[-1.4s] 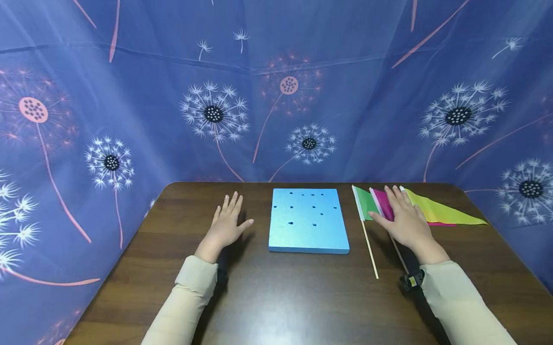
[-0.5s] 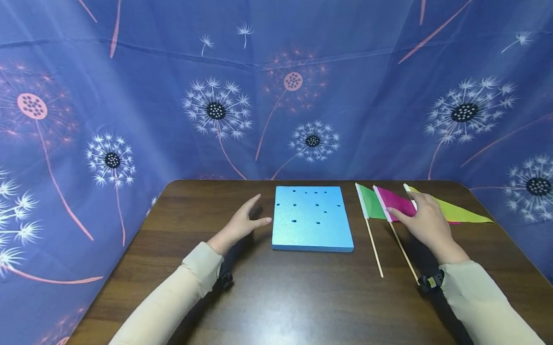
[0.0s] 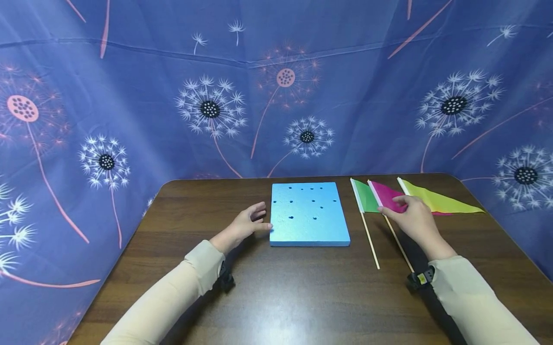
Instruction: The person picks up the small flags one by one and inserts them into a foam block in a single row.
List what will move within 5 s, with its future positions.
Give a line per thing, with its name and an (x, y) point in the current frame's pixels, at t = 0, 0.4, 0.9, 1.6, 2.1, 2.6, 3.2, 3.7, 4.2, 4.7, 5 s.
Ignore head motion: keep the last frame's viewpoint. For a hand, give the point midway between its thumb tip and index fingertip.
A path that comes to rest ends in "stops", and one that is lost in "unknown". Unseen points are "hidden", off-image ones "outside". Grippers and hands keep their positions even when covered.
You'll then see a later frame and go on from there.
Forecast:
green pennant flag on a stick: (363, 202) (363, 202) (363, 202) (361, 202) (363, 202) (367, 198) (362, 188) (362, 181) (358, 171) (351, 161) (346, 157)
right hand: (396, 205) (386, 220) (379, 231) (375, 237) (376, 236) (374, 230) (371, 221) (370, 212) (368, 206) (363, 198) (359, 194)

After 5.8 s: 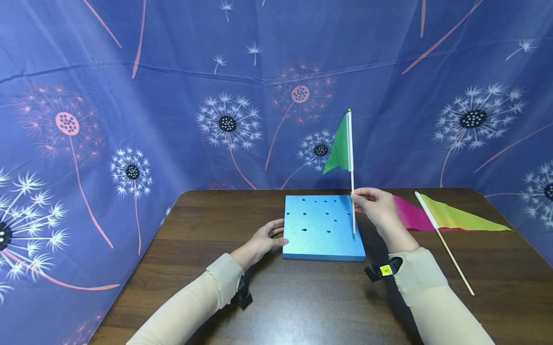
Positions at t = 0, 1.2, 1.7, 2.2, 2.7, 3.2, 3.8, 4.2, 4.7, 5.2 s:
green pennant flag on a stick: (347, 158) (322, 149) (316, 148) (307, 149) (304, 152) (302, 155) stops
right hand: (359, 196) (332, 183) (324, 181) (316, 181) (313, 183) (311, 187) (311, 190) (310, 191) (311, 192) (315, 190)

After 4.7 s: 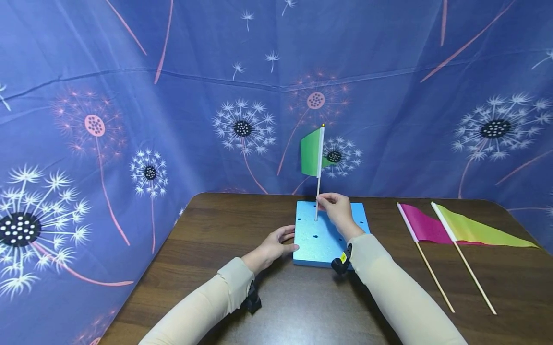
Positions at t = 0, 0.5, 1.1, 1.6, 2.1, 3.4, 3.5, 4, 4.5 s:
right hand: (324, 198) (328, 196) (335, 194) (342, 194) (357, 193) (396, 201) (398, 202) (408, 209) (422, 225)

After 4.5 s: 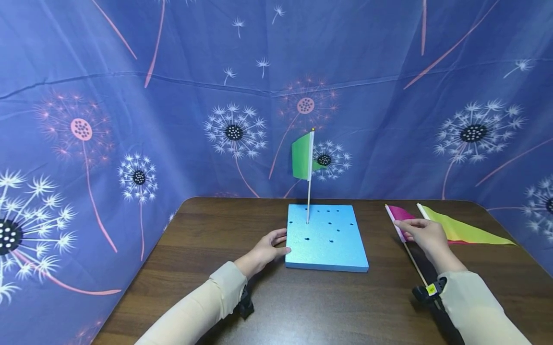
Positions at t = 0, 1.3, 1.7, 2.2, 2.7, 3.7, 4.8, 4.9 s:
pink pennant flag on a stick: (403, 219) (412, 231) (413, 232) (411, 223) (397, 210) (370, 183) (343, 168) (342, 167)
right hand: (409, 225) (418, 257) (420, 255) (418, 244) (410, 231) (382, 206) (356, 189) (354, 188)

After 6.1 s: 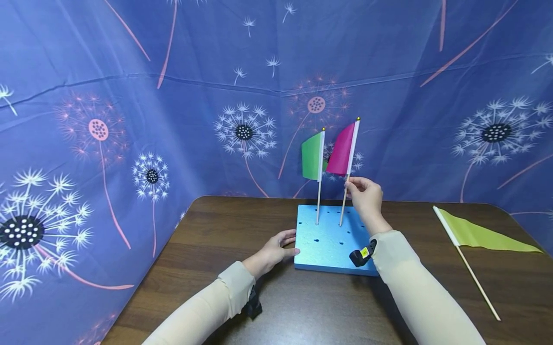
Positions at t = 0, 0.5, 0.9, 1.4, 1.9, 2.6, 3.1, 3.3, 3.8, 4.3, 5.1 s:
right hand: (354, 181) (352, 184) (352, 187) (351, 187) (353, 189) (365, 196) (381, 203) (390, 207) (419, 218) (436, 234) (465, 258)

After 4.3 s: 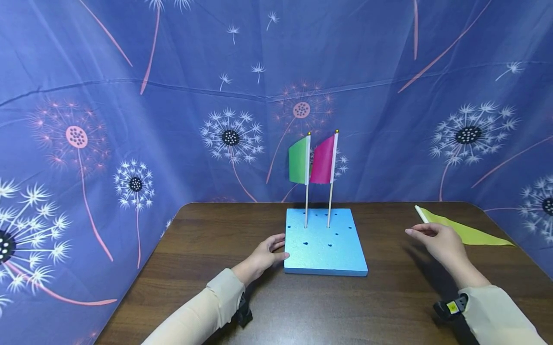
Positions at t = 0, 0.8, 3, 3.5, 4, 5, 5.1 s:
yellow pennant flag on a stick: (454, 228) (454, 228) hidden hidden (413, 199) (397, 187) (397, 186)
right hand: (418, 232) (445, 254) unknown

